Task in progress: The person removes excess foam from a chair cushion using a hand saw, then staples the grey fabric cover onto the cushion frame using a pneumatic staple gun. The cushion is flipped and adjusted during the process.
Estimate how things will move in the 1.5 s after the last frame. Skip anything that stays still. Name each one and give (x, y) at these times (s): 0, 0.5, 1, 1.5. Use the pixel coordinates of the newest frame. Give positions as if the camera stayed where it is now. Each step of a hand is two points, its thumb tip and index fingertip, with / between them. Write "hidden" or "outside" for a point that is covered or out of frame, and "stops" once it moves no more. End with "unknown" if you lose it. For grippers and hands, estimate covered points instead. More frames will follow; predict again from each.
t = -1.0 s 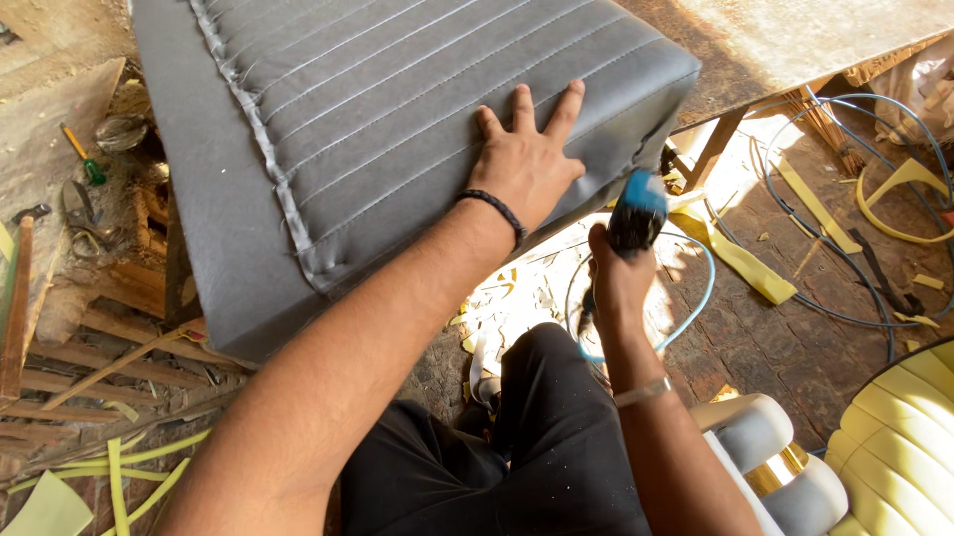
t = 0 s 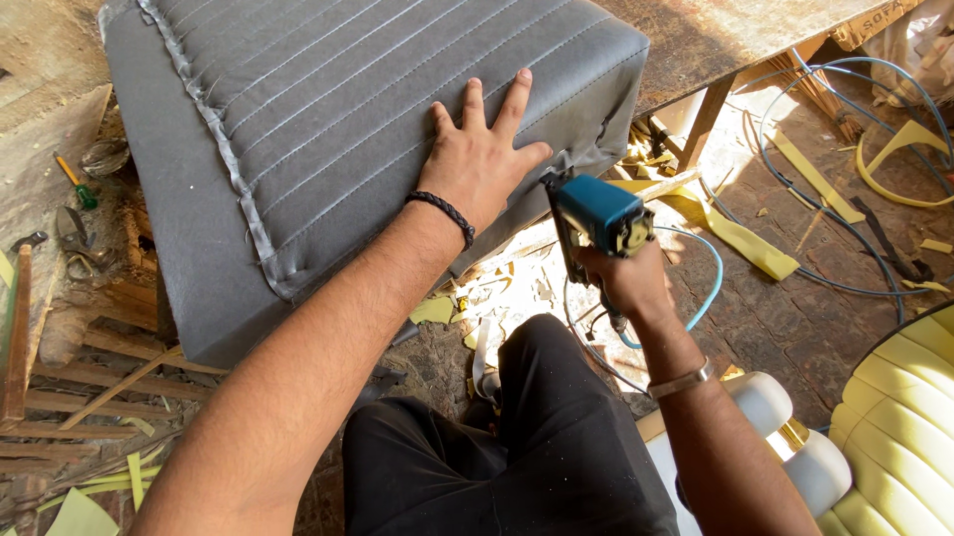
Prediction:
blue pneumatic staple gun: (599, 217) (555, 237) (526, 266) (515, 278)
left hand: (503, 174)/(537, 148) (454, 231)/(520, 148) (448, 205)/(515, 151) (435, 236)/(450, 119)
right hand: (580, 258)/(583, 232) (545, 273)/(552, 252) (517, 304)/(528, 293) (506, 314)/(520, 304)

